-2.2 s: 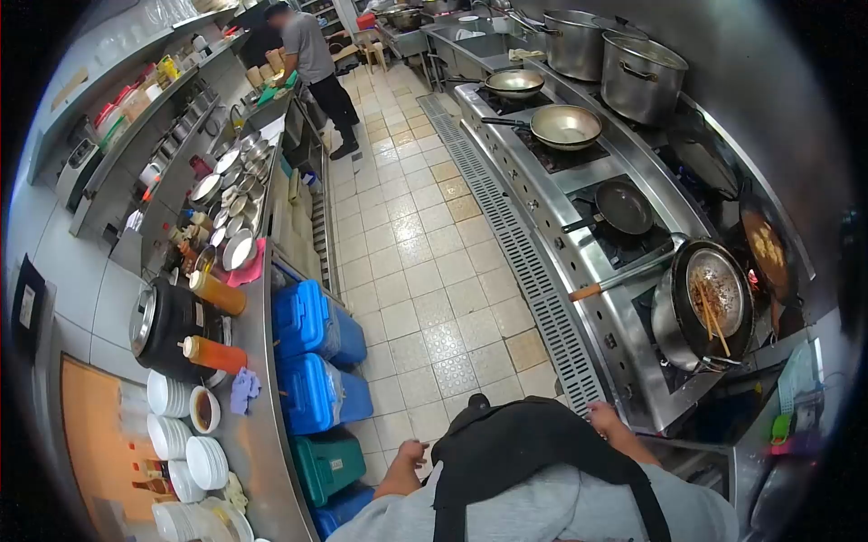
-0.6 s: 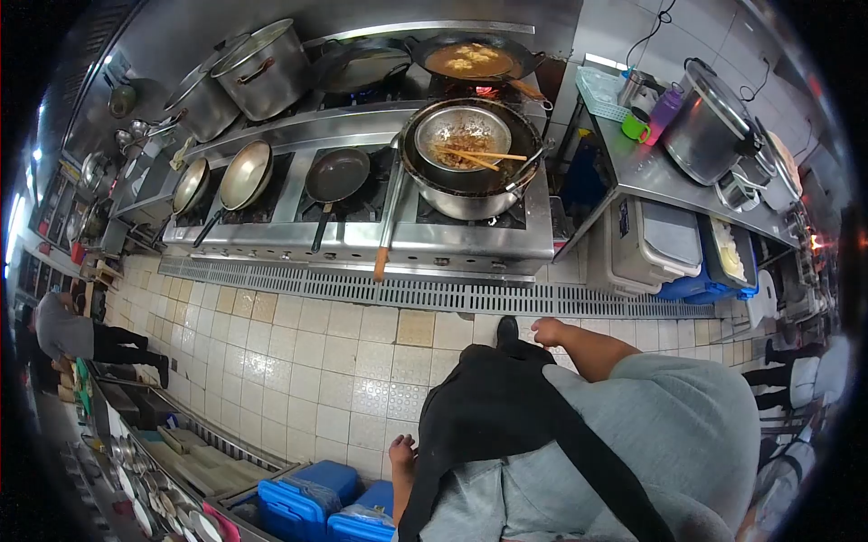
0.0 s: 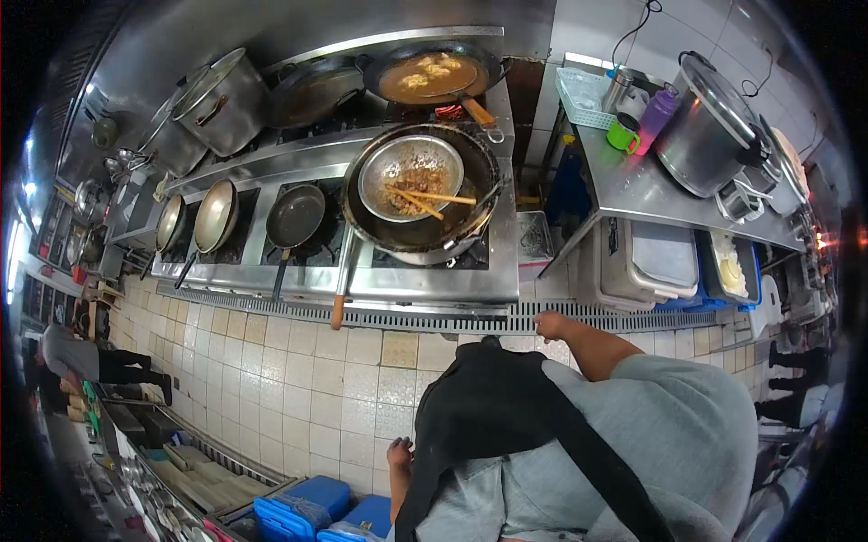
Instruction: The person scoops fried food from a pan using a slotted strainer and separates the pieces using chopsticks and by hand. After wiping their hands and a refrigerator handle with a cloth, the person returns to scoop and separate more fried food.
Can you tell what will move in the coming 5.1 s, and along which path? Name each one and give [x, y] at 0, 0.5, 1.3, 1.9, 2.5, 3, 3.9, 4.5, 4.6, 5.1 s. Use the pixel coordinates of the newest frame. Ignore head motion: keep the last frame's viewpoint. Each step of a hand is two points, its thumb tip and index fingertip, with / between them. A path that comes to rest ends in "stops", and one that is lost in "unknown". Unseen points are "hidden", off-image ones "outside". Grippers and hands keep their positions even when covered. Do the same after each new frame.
mesh strainer with wooden handle: [453, 89] [453, 89] [453, 89] [468, 72] [491, 47] [455, 80] [459, 74] [448, 75] [445, 73] [459, 70]
left hand: [405, 437]/[399, 435] [418, 413]/[409, 414] [377, 400]/[370, 397] [414, 414]/[409, 413] [406, 389]/[398, 392] [421, 414]/[415, 409] [416, 410]/[413, 411] [420, 407]/[408, 407] [414, 398]/[408, 402] [416, 406]/[411, 409]
right hand: [541, 334]/[535, 327] [569, 304]/[565, 301] [487, 116]/[475, 121] [499, 127]/[494, 118] [521, 118]/[519, 96] [500, 121]/[494, 114] [490, 112]/[488, 107] [481, 107]/[483, 108] [483, 106]/[484, 107] [508, 113]/[505, 112]

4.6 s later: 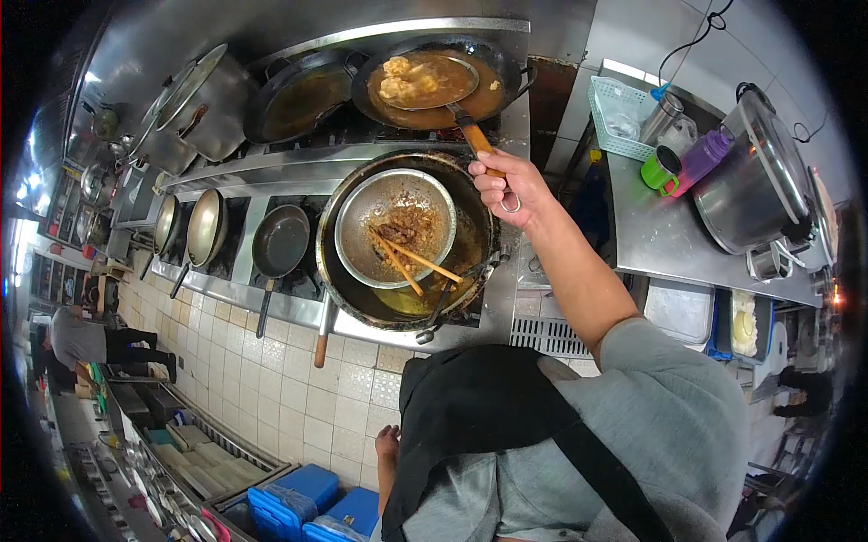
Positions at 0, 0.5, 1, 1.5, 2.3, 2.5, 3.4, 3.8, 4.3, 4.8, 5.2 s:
mesh strainer with wooden handle: [445, 89] [458, 94] [465, 90] [467, 93] [489, 72] [483, 90] [415, 227] [388, 250] stops
wooden chopstick: [400, 268] [400, 268] [400, 268] [400, 268] [393, 247] [366, 261] [267, 314] [283, 280] [349, 243] [344, 210] [350, 210]
wooden chopstick: [423, 262] [423, 262] [423, 262] [423, 262] [439, 273] [405, 281] [277, 310] [297, 278] [393, 201] [419, 152] [402, 167]
golden fried food pieces: [406, 80] [421, 80] [422, 74] [424, 76] [437, 56] [441, 75] [362, 222] [348, 230] stops
left hand: [395, 427]/[390, 427] [399, 430]/[395, 430] [390, 420]/[383, 413] [337, 354]/[324, 339] [421, 278]/[434, 265] [370, 266]/[367, 251] [249, 329]/[244, 314] [268, 301]/[259, 282] [332, 260]/[330, 246] [315, 210]/[319, 201] [327, 204]/[329, 198]
right hand: [484, 155]/[485, 154] [512, 181]/[509, 176] [533, 197]/[521, 180] [544, 194]/[526, 174] [574, 200]/[553, 172] [559, 201]/[539, 178] [552, 370]/[542, 331] [411, 315]/[404, 274] [396, 244]/[394, 227] [391, 165]/[396, 158] [374, 182]/[379, 178]

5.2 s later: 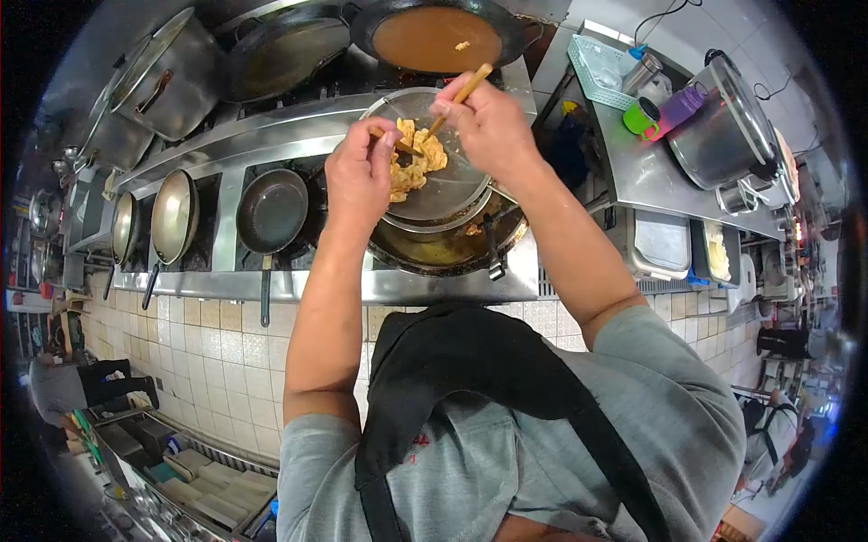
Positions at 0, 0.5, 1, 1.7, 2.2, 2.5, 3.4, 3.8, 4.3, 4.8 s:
wooden chopstick: [400, 145] [409, 147] [409, 140] [411, 159] [415, 154] [414, 150] [342, 159] [363, 161] [359, 156] [364, 148]
wooden chopstick: [458, 100] [464, 118] [467, 108] [476, 113] [477, 112] [486, 123] [493, 86] [429, 107] [415, 115] [428, 110]
golden fried food pieces: [415, 160] [415, 160] [415, 160] [430, 155] [436, 159] [418, 148] stops
left hand: [387, 135]/[388, 128] [401, 138]/[401, 131] [410, 136]/[411, 129] [404, 147]/[403, 142] [413, 147]/[414, 142] [411, 147]/[413, 139] [324, 161]/[324, 151] [346, 156]/[347, 148] [345, 152]/[346, 145] [354, 143]/[353, 136]
right hand: [443, 110]/[446, 107] [447, 128]/[450, 124] [452, 112]/[455, 109] [457, 128]/[459, 125] [462, 122]/[463, 122] [467, 133]/[466, 133] [460, 95]/[460, 97] [409, 122]/[409, 123] [398, 127]/[403, 127] [408, 125]/[412, 122]

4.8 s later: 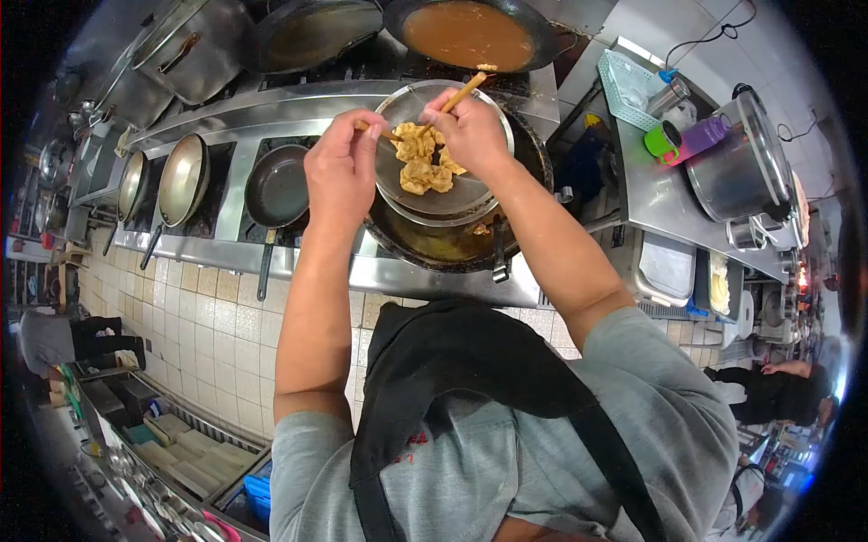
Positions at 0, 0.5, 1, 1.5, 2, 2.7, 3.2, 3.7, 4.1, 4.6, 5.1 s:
wooden chopstick: [384, 133] [388, 166] [404, 163] [408, 160] [399, 127] [408, 127] [402, 131] [392, 158] [376, 131] [400, 133] [416, 125]
wooden chopstick: [453, 103] [460, 126] [496, 129] [475, 134] [490, 98] [485, 93] [489, 97] [465, 101] [458, 96] [475, 98] [504, 103]
left hand: [374, 126]/[375, 119] [375, 164]/[379, 156] [398, 154]/[398, 147] [405, 153]/[407, 144] [389, 117]/[393, 109] [402, 116]/[403, 109] [398, 127]/[399, 120] [380, 154]/[382, 144] [366, 125]/[367, 117] [399, 126]/[401, 119] [426, 124]/[426, 114]
right hand: [431, 116]/[435, 114] [437, 141]/[439, 142] [465, 142]/[466, 141] [451, 150]/[454, 148] [470, 106]/[470, 107] [459, 101]/[461, 99] [455, 114]/[458, 114] [438, 118]/[440, 119] [438, 104]/[439, 104] [450, 111]/[453, 111] [478, 119]/[480, 117]

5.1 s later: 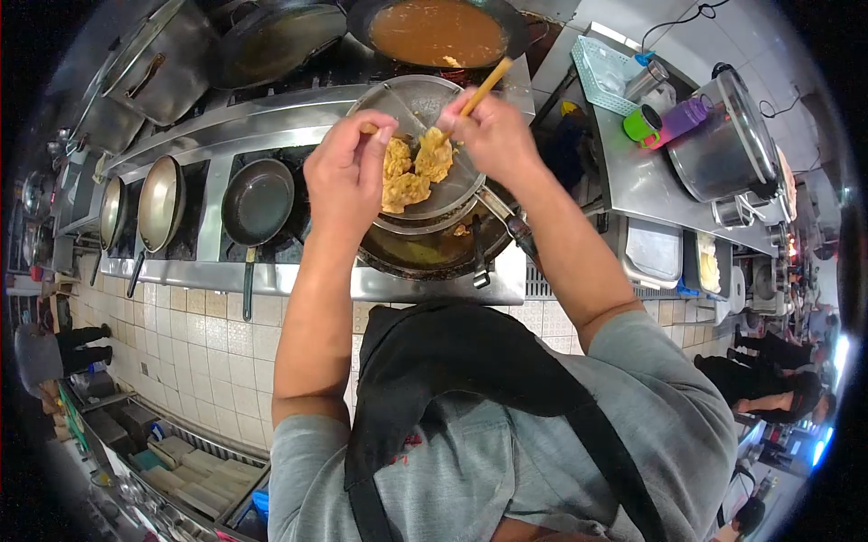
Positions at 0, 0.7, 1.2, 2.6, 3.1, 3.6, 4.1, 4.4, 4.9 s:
mesh strainer with wooden handle: [448, 182] [448, 182] [448, 182] [459, 161] [499, 69] [475, 41] [473, 48] stops
wooden chopstick: [384, 133] [403, 157] [416, 150] [433, 229] [413, 214] stops
wooden chopstick: [475, 100] [469, 113] [505, 93] [439, 232] [419, 211] stops
golden fried food pieces: [412, 169] [412, 169] [412, 169] [420, 163] [457, 59] [447, 37] [442, 30] stops
left hand: [391, 134]/[390, 124] [413, 159]/[416, 150] [413, 153]/[417, 144] [480, 290]/[473, 275] [411, 284]/[400, 261] [374, 389]/[363, 383] [374, 412]/[372, 407] [364, 392]/[358, 388] [404, 432]/[398, 427]
right hand: [447, 121]/[450, 118] [451, 137]/[453, 136] [476, 111]/[476, 108] [541, 284]/[540, 267] [575, 192]/[567, 194] [525, 88]/[511, 93] [555, 345]/[550, 340] [546, 408]/[545, 405] [559, 356]/[559, 349]

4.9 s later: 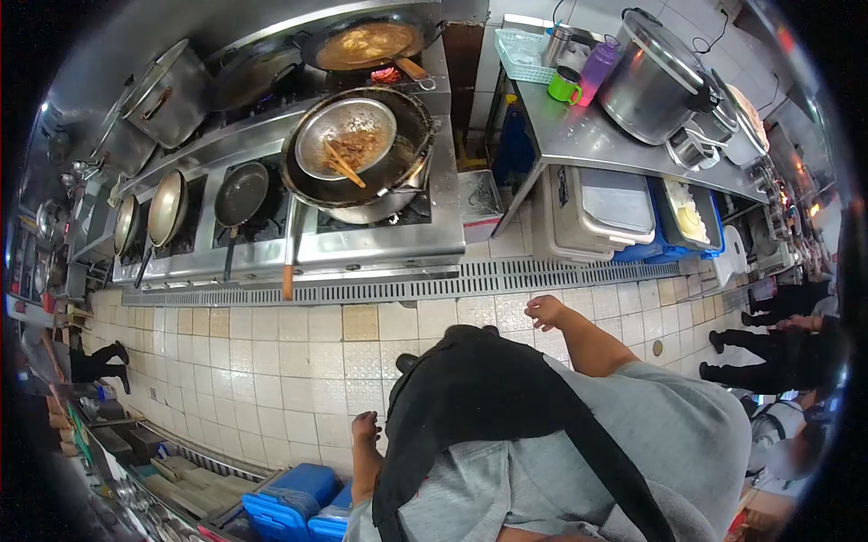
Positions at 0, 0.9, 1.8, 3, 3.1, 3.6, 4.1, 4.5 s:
mesh strainer with wooden handle: [388, 53] [388, 53] [388, 53] [401, 17] [418, 0] [394, 41] [361, 21] [380, 3]
golden fried food pieces: [361, 43] [361, 43] [361, 43] [361, 43] [361, 43] [361, 43] [349, 46] [342, 42]
left hand: [377, 410]/[374, 408] [413, 387]/[407, 387] [389, 374]/[387, 377] [388, 372]/[386, 374] [382, 368]/[379, 369] [390, 378]/[387, 380] stops
right hand: [525, 311]/[528, 308] [576, 329]/[576, 330] [569, 204]/[566, 202] [443, 74]/[440, 61] [457, 67]/[455, 51] [420, 76]/[426, 76] [419, 84]/[413, 66] [444, 73]/[439, 51]

